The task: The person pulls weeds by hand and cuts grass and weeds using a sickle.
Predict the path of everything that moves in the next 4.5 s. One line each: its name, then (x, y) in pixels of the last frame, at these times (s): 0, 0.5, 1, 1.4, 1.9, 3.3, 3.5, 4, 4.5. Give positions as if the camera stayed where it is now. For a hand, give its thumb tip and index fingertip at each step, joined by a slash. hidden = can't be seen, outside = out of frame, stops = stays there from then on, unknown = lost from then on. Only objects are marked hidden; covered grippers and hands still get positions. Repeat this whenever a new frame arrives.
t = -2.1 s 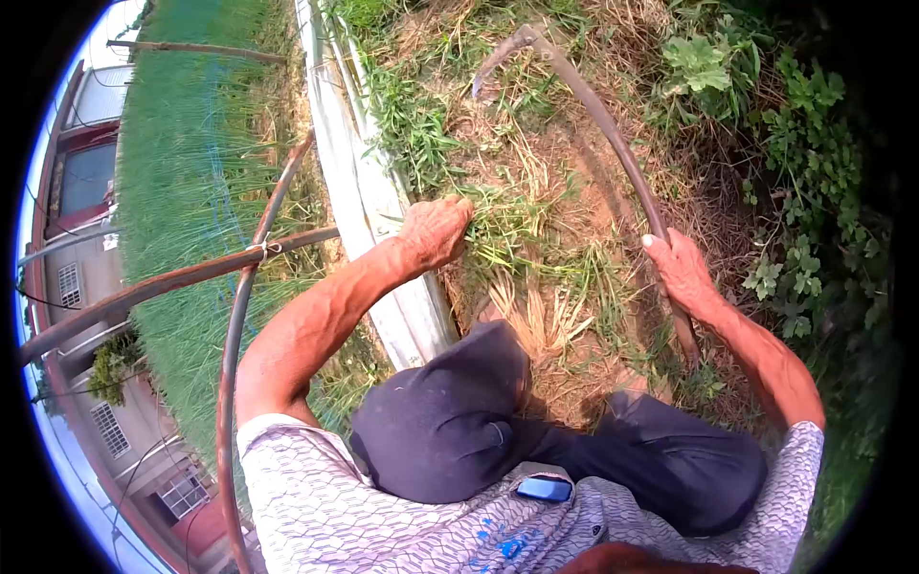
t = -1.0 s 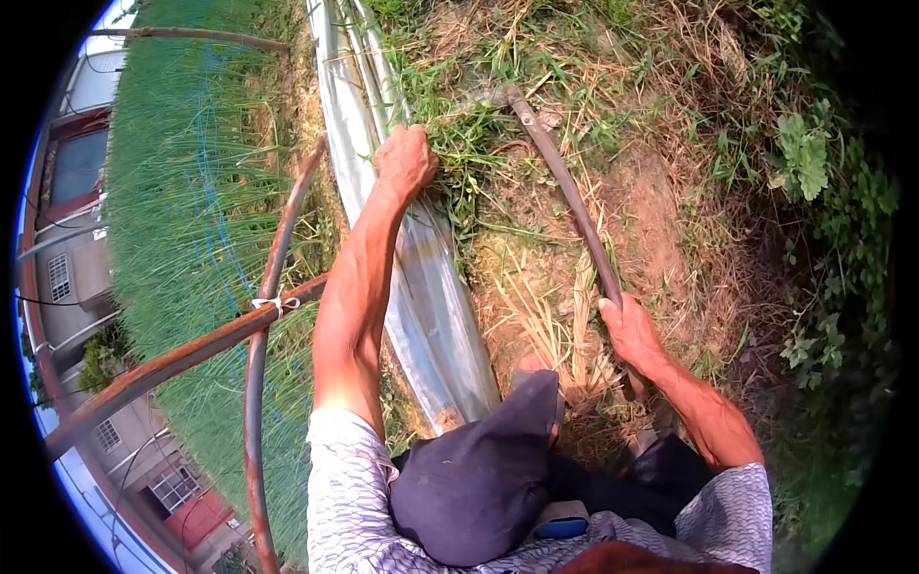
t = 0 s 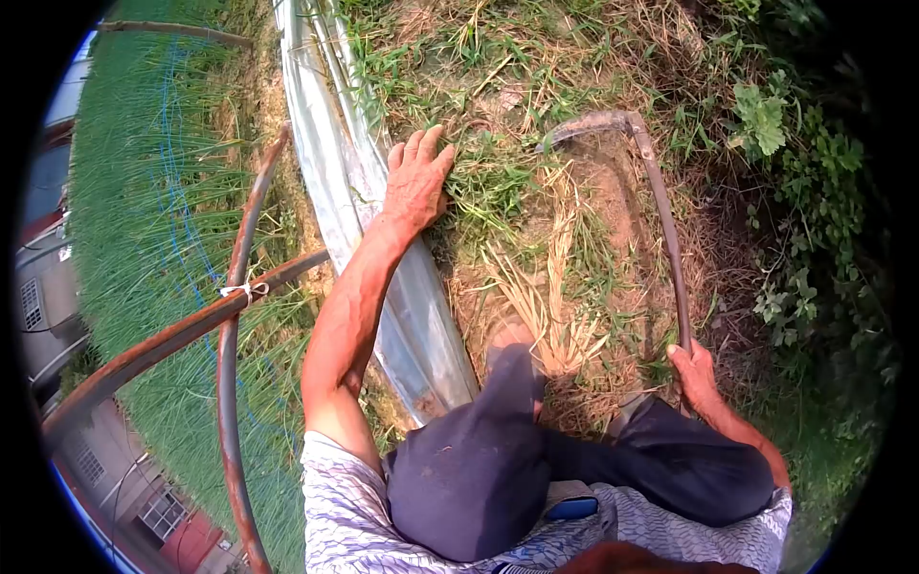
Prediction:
long-handled sickle: (659, 194) (676, 187) (648, 89) (634, 106) (624, 147) (628, 95) (617, 88) (622, 52) (553, 24)
bunch of weeds with long flowering stalk: (481, 187) (443, 134) (510, 237) (542, 262) (644, 254) (620, 187) (630, 196) (517, 77) (400, 85)
left hand: (438, 189)/(451, 154) (453, 150)/(448, 143) (460, 246)/(465, 231) (494, 279)/(493, 263) (601, 270)/(599, 236) (569, 193)/(574, 163) (578, 195)/(584, 170) (469, 84)/(464, 72) (361, 100)/(369, 62)
right hand: (671, 348)/(676, 358) (683, 385)/(694, 388) (690, 229)/(688, 259) (661, 218)/(661, 240) (670, 256)/(668, 264) (658, 189)/(654, 208) (652, 192)/(654, 212) (698, 163)/(690, 176) (638, 98)/(653, 124)

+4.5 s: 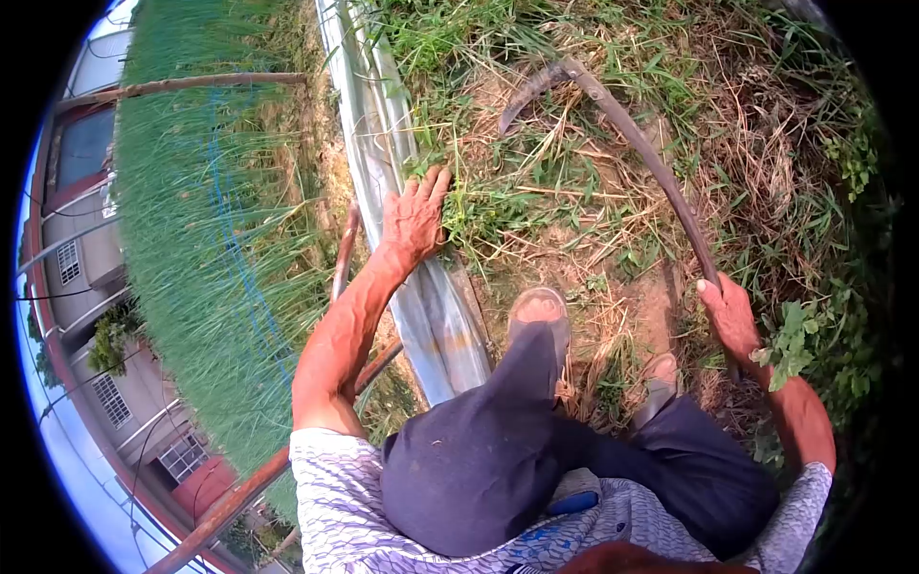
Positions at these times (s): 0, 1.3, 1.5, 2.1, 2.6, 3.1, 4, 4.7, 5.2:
long-handled sickle: (646, 152) (570, 130) (548, 123) (561, 139) (565, 151) (571, 154) (589, 192) (667, 179) (704, 171)
bunch of weeds with long flowering stalk: (477, 204) (470, 142) (465, 139) (486, 175) (478, 166) (529, 235) (481, 200) (547, 285) (545, 209)
left hand: (436, 216)/(444, 172) (430, 147)/(425, 145) (425, 147)/(424, 140) (446, 184)/(445, 147) (437, 160)/(437, 148) (488, 240)/(492, 227) (435, 189)/(443, 167) (503, 278)/(505, 269) (510, 197)/(506, 146)
right hand: (702, 282)/(708, 297) (612, 244)/(621, 248) (594, 229)/(607, 236) (602, 244)/(616, 249) (614, 264)/(623, 270) (631, 263)/(640, 269) (646, 312)/(653, 313) (700, 331)/(705, 339) (716, 328)/(720, 334)

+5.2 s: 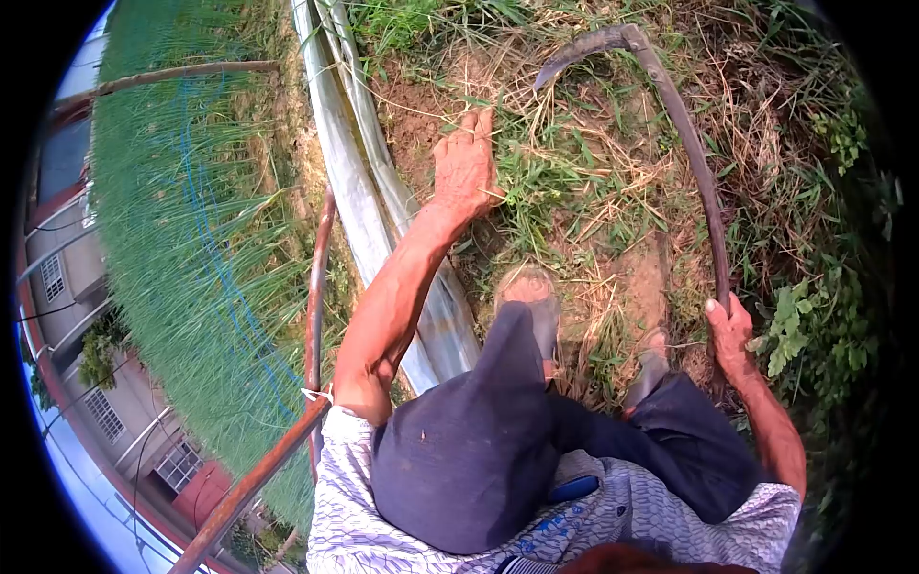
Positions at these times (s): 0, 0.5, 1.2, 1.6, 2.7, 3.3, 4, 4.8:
long-handled sickle: (691, 143) (691, 169) (711, 119) (751, 250) (728, 263) (662, 146) (664, 154) (697, 240)
bunch of weeds with long flowering stalk: (528, 184) (569, 144) (539, 158) (582, 140) (604, 182) (527, 215) (559, 194) (569, 244)
left hand: (492, 174)/(486, 120) (541, 151)/(532, 145) (486, 145)/(489, 130) (542, 116)/(574, 85) (579, 149)/(592, 139) (483, 194)/(491, 180) (516, 170)/(528, 154) (537, 225)/(556, 208)
right hand: (709, 300)/(713, 308) (718, 320)/(727, 320) (710, 291)/(722, 289) (704, 411)/(709, 408) (687, 404)/(692, 399) (668, 280)/(671, 288) (675, 283)/(680, 285) (690, 369)/(696, 367)

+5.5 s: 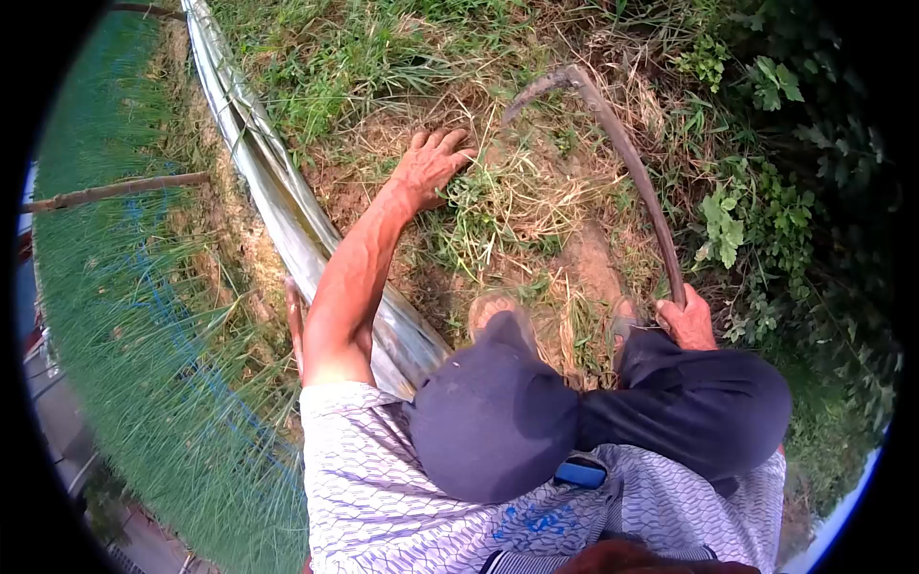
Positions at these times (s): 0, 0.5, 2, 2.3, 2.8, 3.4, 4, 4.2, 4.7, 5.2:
long-handled sickle: (632, 161) (599, 117) (554, 28) (597, 76) (599, 57) (569, 87) (585, 49) (578, 51) (553, 24) (536, 27)
bunch of green and dry grass: hidden hidden hidden hidden (388, 18) (341, 65) (407, 9) (409, 4) (409, 3) (343, 63)
left hand: (442, 170)/(464, 151) (464, 218)/(466, 205) (538, 143)/(537, 119) (460, 88)/(476, 69) (426, 30)/(424, 12) (359, 78)/(342, 83) (451, 14)/outside (430, 10)/outside outside/(426, 4) (332, 52)/(338, 70)
right hand: (663, 301)/(671, 295) (629, 244)/(639, 238) (608, 134)/(615, 136) (620, 185)/(628, 194) (633, 164)/(646, 176) (613, 184)/(621, 194) (606, 146)/(614, 157) (597, 143)/(606, 158) (566, 112)/(573, 128) (559, 117)/(568, 133)

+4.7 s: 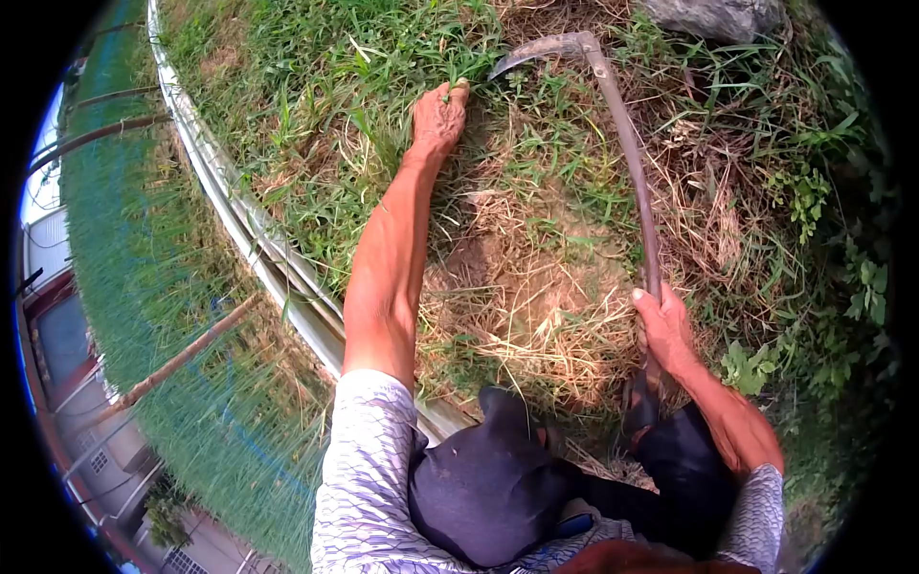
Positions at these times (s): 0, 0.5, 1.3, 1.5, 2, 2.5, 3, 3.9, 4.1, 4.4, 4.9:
long-handled sickle: (629, 141) (607, 141) (535, 134) (540, 173) (521, 200) (523, 198) (520, 200) (513, 225) (518, 188) (524, 214) (513, 232)
bunch of green and dry grass: (434, 100) (374, 227) (384, 165) (404, 210) (401, 219) (403, 237) (406, 265) (385, 274) stops
left hand: (462, 84)/(455, 96) (356, 217)/(370, 234) (390, 164)/(379, 168) (391, 204)/(387, 205) (406, 233)/(386, 227) (392, 259)/(392, 240) (403, 299)/(395, 281) (373, 307)/(368, 289) (372, 314)/(366, 295) (368, 313)/(365, 296) (382, 310)/(370, 286)
right hand: (638, 294)/(643, 304) (630, 296)/(637, 298) (571, 266)/(582, 269) (598, 302)/(607, 295) (591, 322)/(603, 316) (594, 321)/(605, 320) (593, 330)/(603, 317) (586, 336)/(601, 328) (587, 322)/(598, 320) (603, 333)/(613, 320) (575, 367)/(581, 367)

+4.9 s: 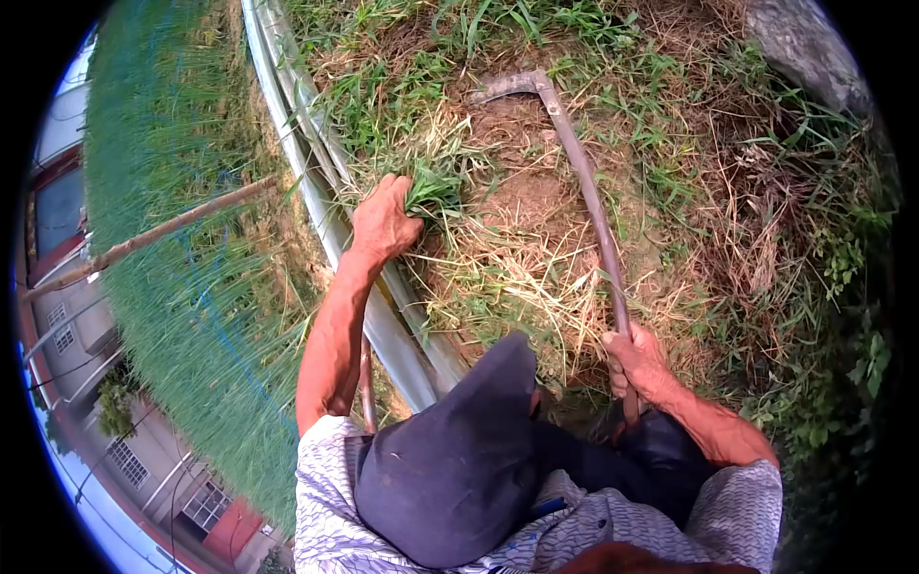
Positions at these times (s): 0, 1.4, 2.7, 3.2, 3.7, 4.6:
long-handled sickle: (584, 179) (678, 118) (579, 161) (616, 190) (575, 187) (648, 123)
bunch of green and dry grass: (429, 179) (446, 148) (429, 198) (518, 296) (426, 192) (420, 109)
left hand: (416, 219)/(410, 190) (454, 156)/(437, 161) (412, 203)/(401, 187) (489, 297)/(486, 283) (414, 203)/(401, 193) (393, 117)/(387, 113)
right hand: (607, 335)/(609, 338) (638, 267)/(641, 271) (629, 313)/(641, 309) (664, 341)/(670, 333) (650, 335)/(659, 327) (679, 307)/(687, 302)

